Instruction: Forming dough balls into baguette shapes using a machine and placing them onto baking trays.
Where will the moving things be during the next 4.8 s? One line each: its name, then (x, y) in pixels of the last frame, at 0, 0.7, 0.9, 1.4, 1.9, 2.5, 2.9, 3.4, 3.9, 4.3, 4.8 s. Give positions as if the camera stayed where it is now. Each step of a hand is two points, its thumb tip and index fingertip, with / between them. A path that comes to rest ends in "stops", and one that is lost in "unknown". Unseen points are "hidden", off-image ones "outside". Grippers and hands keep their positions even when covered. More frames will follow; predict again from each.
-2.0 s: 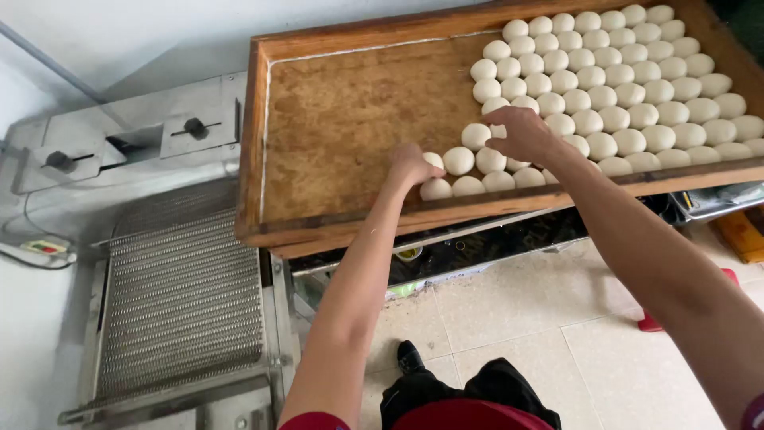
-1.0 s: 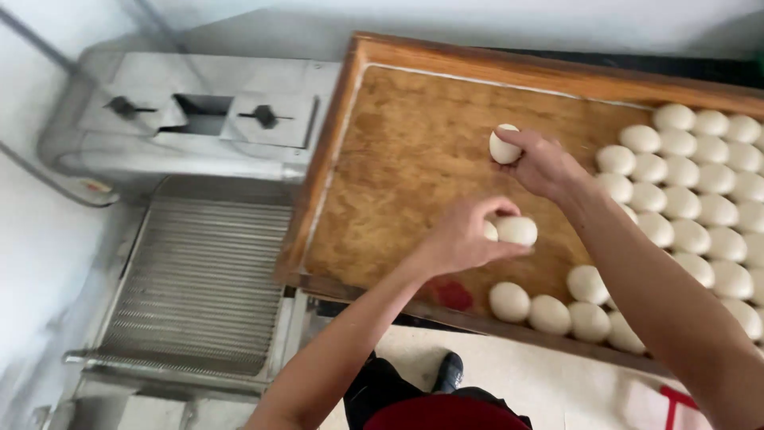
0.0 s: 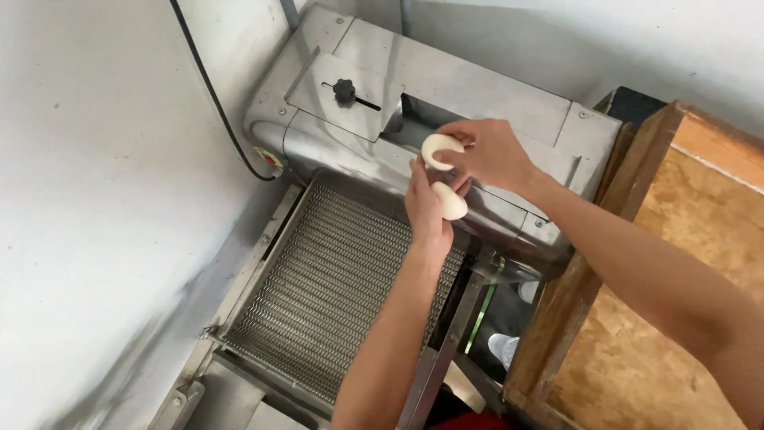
round dough ball: (449, 201) (429, 131) (423, 146) hidden hidden hidden hidden hidden hidden hidden hidden
round dough ball: outside outside outside outside outside (680, 400) (568, 314) (426, 221) (444, 192) (432, 135) hidden
round dough ball: outside outside outside outside outside outside (602, 262) (424, 181) (418, 138) hidden hidden
round dough ball: outside outside outside outside outside outside (634, 207) (414, 143) hidden hidden hidden
left hand: (412, 163)/(433, 153) (406, 176)/(413, 160) (449, 194)/(447, 174) outside outside outside (585, 264)/(579, 240) (401, 178)/(423, 172) (395, 173)/(434, 158) (393, 180)/(418, 160) (352, 265)/(354, 244)
right hand: (439, 155)/(438, 132) (420, 140)/(422, 121) (457, 108)/(458, 87) outside outside outside (642, 210)/(619, 172) (432, 130)/(426, 115) (425, 117)/(422, 102) (423, 146)/(426, 122) (511, 198)/(501, 182)

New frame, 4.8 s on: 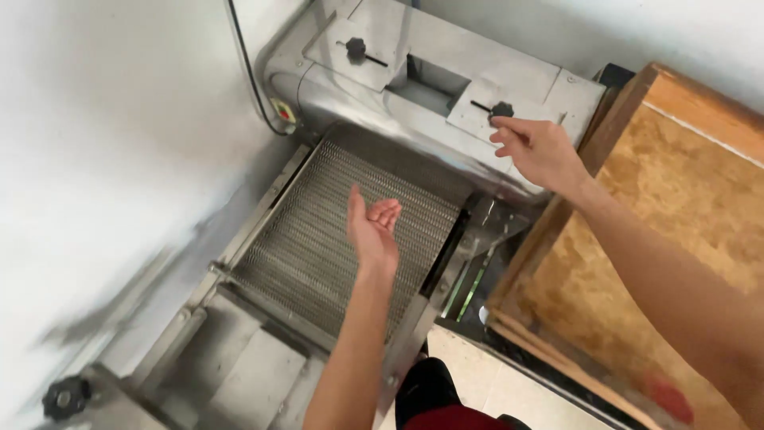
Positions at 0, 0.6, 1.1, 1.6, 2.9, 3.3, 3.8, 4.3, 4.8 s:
left hand: (356, 197)/(358, 184) outside outside outside outside outside outside outside outside
right hand: (503, 130)/(494, 119) outside outside outside outside outside outside outside outside

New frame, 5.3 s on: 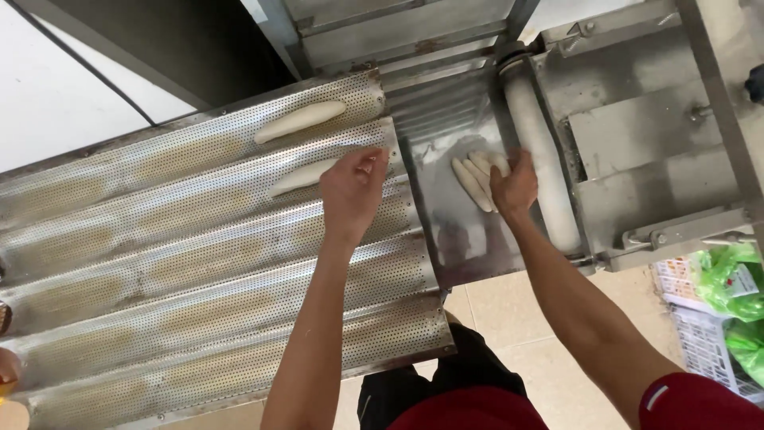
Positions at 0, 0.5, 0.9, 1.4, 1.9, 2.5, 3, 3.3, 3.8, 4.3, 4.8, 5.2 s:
elongated dough roll: (501, 165) (384, 197) (338, 220) (325, 225) stops
elongated dough roll: hidden hidden (458, 202) (485, 172) (426, 213) (351, 279) stops
elongated dough roll: hidden hidden hidden (470, 179) (470, 179) (470, 179) (480, 176) (475, 171) (373, 322) (367, 326) stops
elongated dough roll: (470, 185) (470, 185) (470, 185) (470, 185) (470, 185) (470, 185) (470, 185) (470, 185) (470, 185) (460, 186) (467, 154) (278, 157)
left hand: (385, 154)/(380, 153) (358, 185)/(370, 182) (306, 220)/(296, 225) (365, 191)/(359, 193) (399, 213)/(402, 204) (324, 281)/(303, 283) (383, 227)/(375, 222) (424, 218)/(412, 202) (345, 326)/(347, 316) (335, 307)/(317, 299) (366, 190)/(370, 182) (228, 153)/(248, 155)
right hand: (495, 168)/(515, 155) (406, 206)/(393, 181) (369, 219)/(364, 201) (485, 183)/(505, 175) (443, 222)/(433, 195) (422, 237)/(417, 221) (475, 188)/(494, 177) (480, 187)/(479, 164) (393, 341)/(384, 315) (465, 204)/(471, 190) (472, 144)/(461, 148) (262, 171)/(270, 150)

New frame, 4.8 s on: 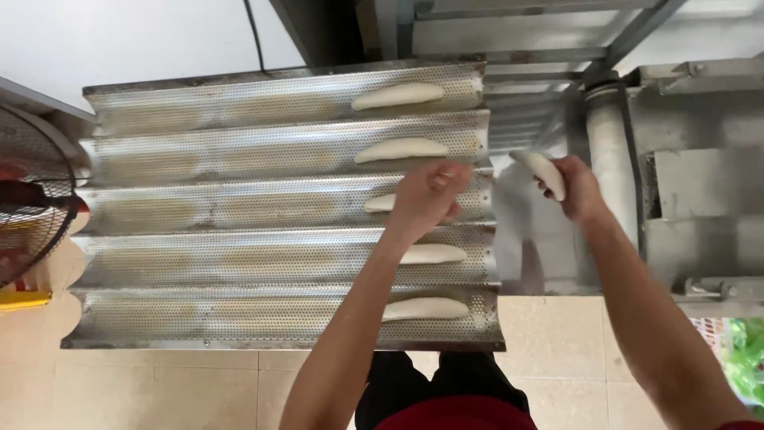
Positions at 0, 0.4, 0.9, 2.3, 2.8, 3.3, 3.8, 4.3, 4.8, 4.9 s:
elongated dough roll: (541, 171) (371, 128) (277, 108) hidden hidden hidden hidden hidden hidden hidden
left hand: (467, 173)/(463, 170) (341, 112)/(351, 119) (239, 104)/(235, 105) outside outside outside outside outside outside outside
right hand: (555, 161)/(539, 163) (368, 135)/(373, 119) (302, 112)/(296, 96) outside outside outside outside outside outside outside

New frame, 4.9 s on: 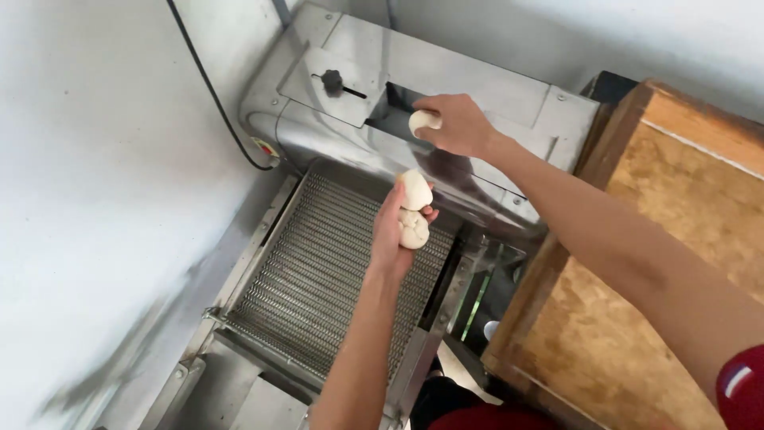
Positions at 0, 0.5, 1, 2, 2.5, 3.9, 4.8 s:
round dough ball: (413, 229) (425, 173) (418, 130) hidden hidden hidden hidden
round dough ball: (414, 190) (417, 129) hidden hidden hidden hidden hidden
round dough ball: hidden hidden hidden hidden outside (445, 116) hidden
round dough ball: hidden hidden hidden hidden hidden (461, 167) (393, 117)
round dough ball: hidden hidden hidden hidden outside (450, 213) (425, 161)
left hand: (401, 186)/(420, 178) (392, 140)/(420, 132) (372, 140)/(400, 127) outside outside (463, 171)/(463, 160) (375, 144)/(407, 127)
right hand: (420, 131)/(417, 107) (414, 136)/(414, 116) (419, 139)/(413, 118) outside outside (443, 128)/(441, 98) (415, 113)/(408, 97)

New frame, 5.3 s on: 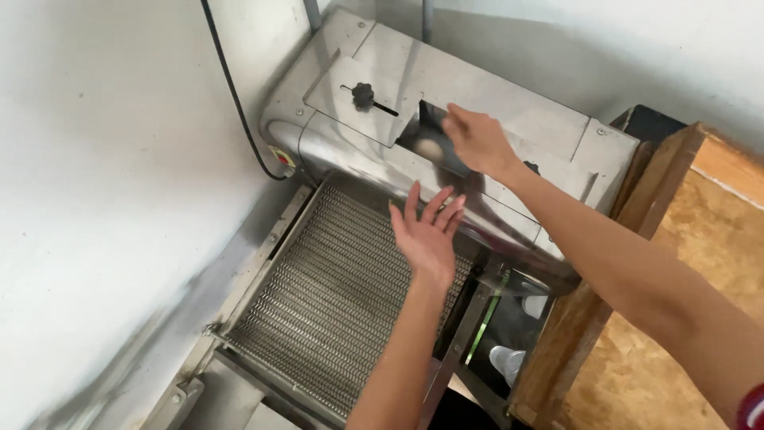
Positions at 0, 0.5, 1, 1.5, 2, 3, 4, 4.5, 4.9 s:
left hand: (389, 204)/(416, 182) (292, 343)/(311, 316) outside outside outside outside outside outside outside
right hand: (449, 127)/(451, 111) (492, 309)/(473, 283) outside outside outside outside outside outside outside

